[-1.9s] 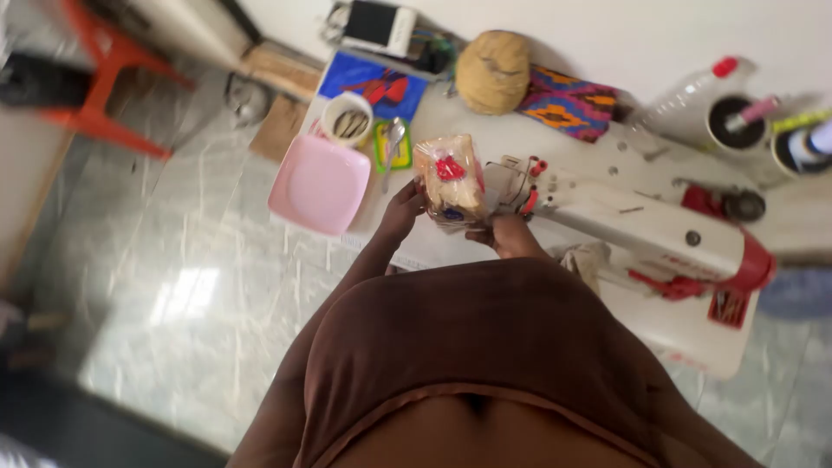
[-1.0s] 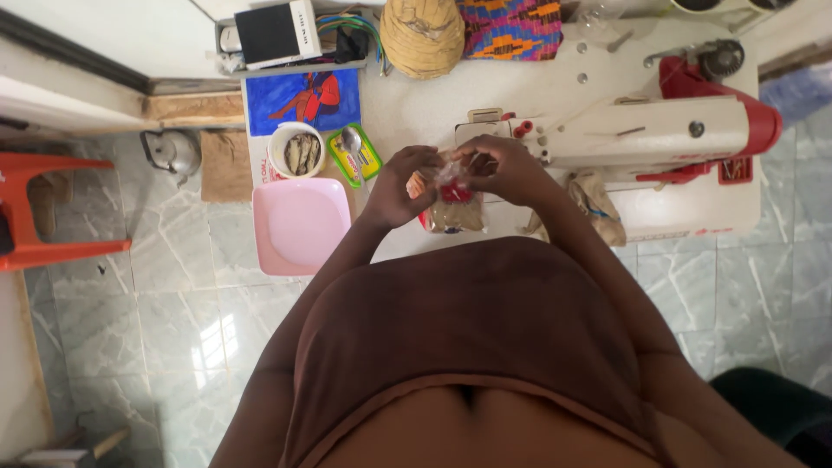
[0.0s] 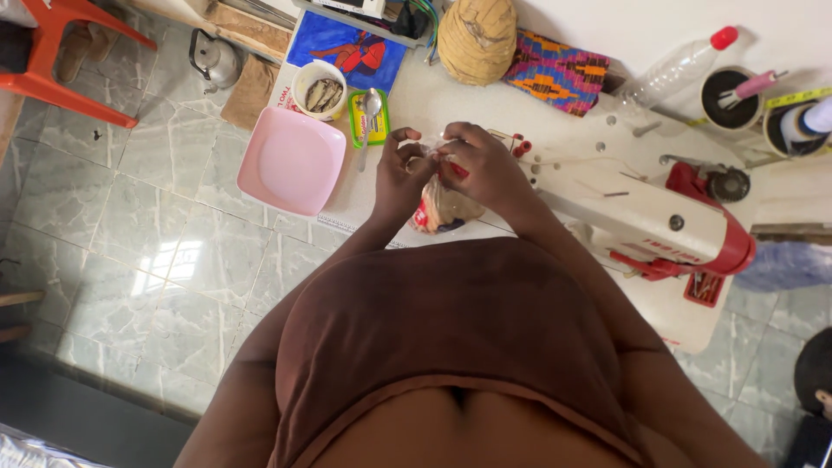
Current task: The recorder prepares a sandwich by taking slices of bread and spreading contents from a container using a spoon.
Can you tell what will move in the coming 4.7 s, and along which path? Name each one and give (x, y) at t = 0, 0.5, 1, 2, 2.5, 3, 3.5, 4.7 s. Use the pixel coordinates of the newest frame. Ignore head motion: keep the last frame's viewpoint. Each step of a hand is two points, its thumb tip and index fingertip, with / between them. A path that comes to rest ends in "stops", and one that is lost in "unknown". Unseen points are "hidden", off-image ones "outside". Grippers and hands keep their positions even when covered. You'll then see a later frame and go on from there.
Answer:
clear and red bread bag: (446, 198) (431, 199) (441, 186) (460, 187) (508, 180) (501, 171) (468, 177) (457, 162)
left hand: (435, 159)/(418, 137) (430, 159)/(420, 147) (435, 172)/(430, 160) (431, 139)/(432, 128) (484, 181)/(511, 149) (465, 226)/(477, 232) (420, 175)/(423, 139) (428, 187)/(423, 150)
right hand: (439, 169)/(441, 151) (437, 164)/(442, 154) (462, 150)/(461, 139) (542, 157)/(553, 155) (556, 132)/(570, 131) (521, 135)/(523, 121) (484, 177)/(488, 165) (484, 151)/(485, 146)

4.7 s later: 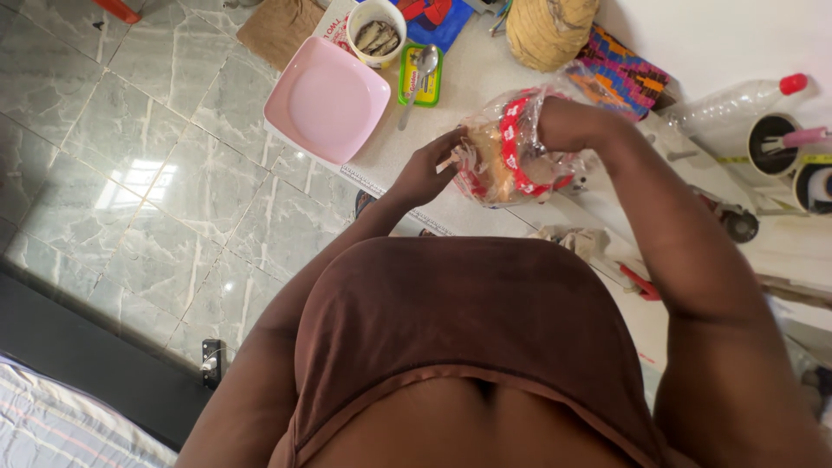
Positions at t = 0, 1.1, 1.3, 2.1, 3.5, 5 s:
clear and red bread bag: (510, 151) (522, 174) stops
stack of bread slices: (501, 143) (643, 108) (629, 86) (371, 120) (342, 132) (377, 155)
left hand: (457, 167)/(462, 128) (446, 155)/(443, 112) (439, 150)/(433, 106) (371, 164)/(351, 120) (322, 162)/(323, 117) (348, 176)/(360, 127)
right hand: (524, 145)/(523, 139) (659, 138)/(712, 76) (658, 127)/(715, 40) (391, 146)/(395, 84) (384, 152)/(385, 140) (413, 187)/(428, 169)

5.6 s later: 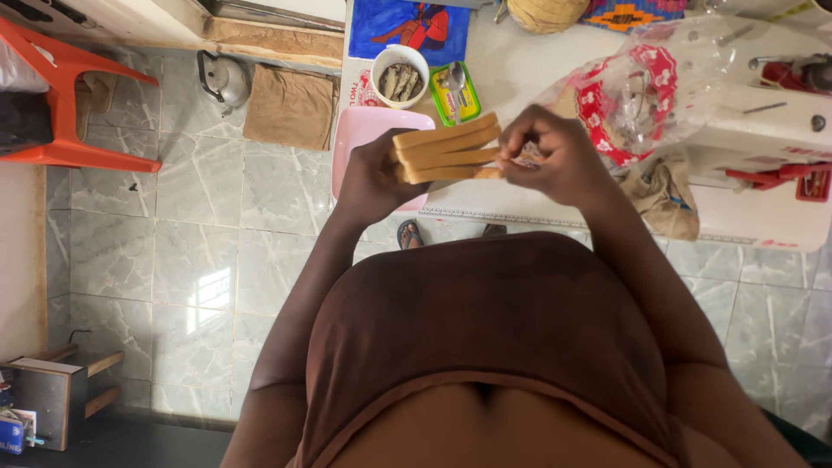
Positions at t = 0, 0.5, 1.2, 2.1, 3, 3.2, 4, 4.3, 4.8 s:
stack of bread slices: (447, 149) (385, 143) (407, 137) (460, 128) (409, 127) (406, 131) (414, 132) stops
left hand: (433, 181)/(423, 139) (384, 169)/(369, 145) (398, 166)/(380, 131) (442, 164)/(436, 113) (372, 119)/(391, 116) (369, 122)/(389, 120) (377, 135)/(406, 125) (381, 135)/(409, 126) (386, 135)/(415, 127)
right hand: (498, 168)/(515, 152) (479, 154)/(491, 164) (472, 166)/(481, 157) (474, 177)/(479, 164) (501, 174)/(523, 164) (515, 172)/(525, 165) (461, 160)/(477, 145) (454, 162)/(468, 149) (467, 158)/(473, 148)

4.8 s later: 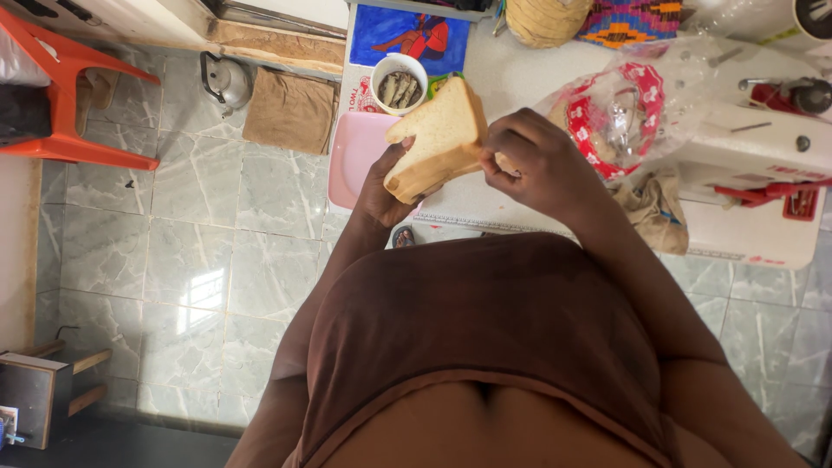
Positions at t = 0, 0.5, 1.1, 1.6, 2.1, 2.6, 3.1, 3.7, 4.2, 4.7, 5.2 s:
stack of bread slices: (437, 138) (436, 139) (443, 137) (378, 139) (389, 135) (460, 158) (464, 135) (390, 110) (387, 122) (370, 150) (385, 173)
left hand: (404, 139)/(431, 133) (408, 137)/(433, 131) (407, 137)/(432, 131) (338, 152)/(372, 124) (348, 146)/(388, 126) (424, 191)/(428, 149) (420, 177)/(409, 143) (379, 140)/(378, 112) (376, 148)/(375, 112) (353, 157)/(358, 151) (375, 176)/(374, 174)
right hand: (484, 161)/(491, 151) (490, 165)/(497, 156) (489, 159)/(497, 146) (528, 134)/(527, 117) (473, 177)/(476, 164) (476, 197)/(475, 140) (479, 167)/(488, 116) (452, 183)/(444, 139) (453, 184)/(462, 125) (481, 161)/(493, 110) (495, 223)/(500, 201)

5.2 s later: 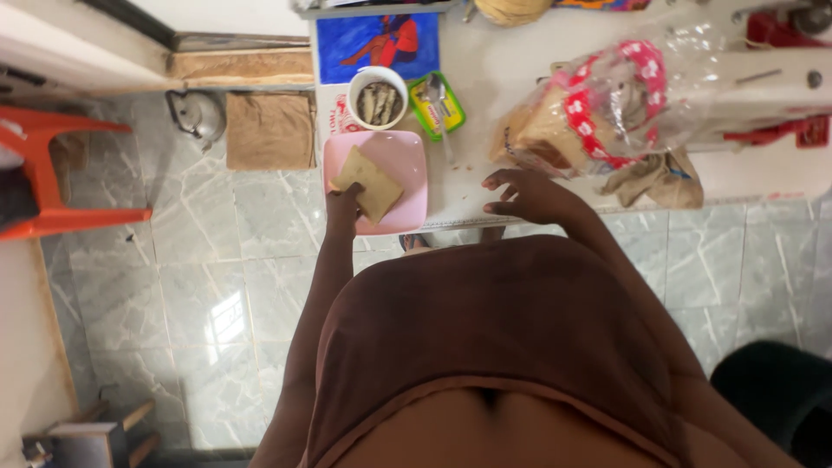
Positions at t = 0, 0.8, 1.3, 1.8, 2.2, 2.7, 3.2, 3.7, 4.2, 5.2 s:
clear and red bread bag: (595, 112) (659, 55) outside outside (559, 5) stops
stack of bread slices: (368, 183) (375, 158) (369, 164) stops
metal spoon: (439, 112) (439, 112) (439, 112) (439, 112) (439, 112) (506, 102) (495, 97) (477, 94) (488, 79) (451, 119)
yellow margarine tub: (437, 105) (437, 105) (437, 105) (437, 105) (437, 105) (437, 105) (444, 112) (432, 143) (437, 160) (406, 184)
green tub lid: (437, 103) (437, 103) (437, 103) (437, 103) (437, 103) (437, 103) (450, 107) (439, 132) (442, 137) (434, 151)
left hand: (360, 185)/(359, 184) (392, 175)/(353, 167) (404, 202)/(382, 198) (388, 207)/(376, 201) (397, 187)/(397, 179) (410, 196)/(411, 188) (405, 186)/(404, 178) (441, 156)/(440, 149) (454, 168)/(442, 150) (417, 200)/(417, 171)
right hand: (488, 211)/(490, 187) (584, 133)/(615, 75) outside outside (463, 129)/(478, 125) (492, 132)/(500, 138) (481, 122)/(476, 123) (475, 141)/(465, 125) (485, 134)/(472, 121) (470, 169)/(462, 153)

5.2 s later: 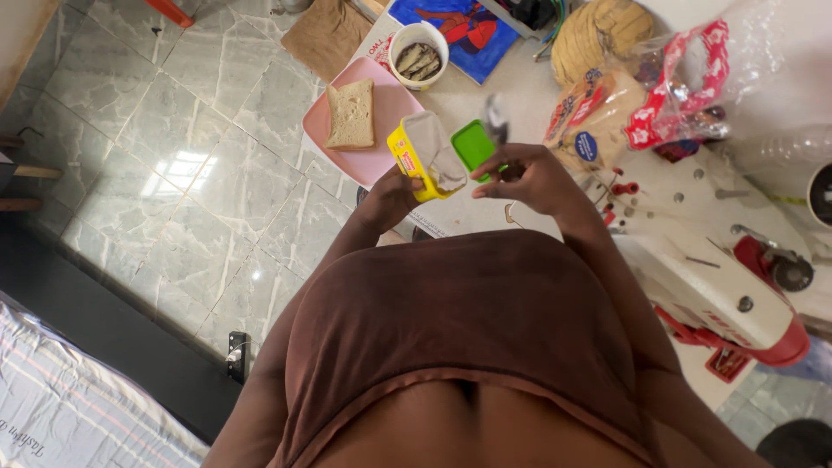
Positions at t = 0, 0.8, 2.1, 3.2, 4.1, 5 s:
metal spoon: (499, 135) (512, 122) (511, 141) (484, 174) (637, 149) (585, 126)
yellow margarine tub: (426, 157) (428, 156) (427, 154) (440, 149) (483, 170) (521, 171)
left hand: (416, 183)/(433, 159) (398, 180)/(434, 154) (389, 168)/(450, 160) (419, 182)/(449, 149) (450, 168)/(473, 163) (441, 150)/(471, 154)
right hand: (481, 188)/(483, 172) (495, 156)/(497, 163) (606, 205)/(589, 181) (518, 192)/(510, 189) (677, 177)/(663, 173) (580, 176)/(569, 159)

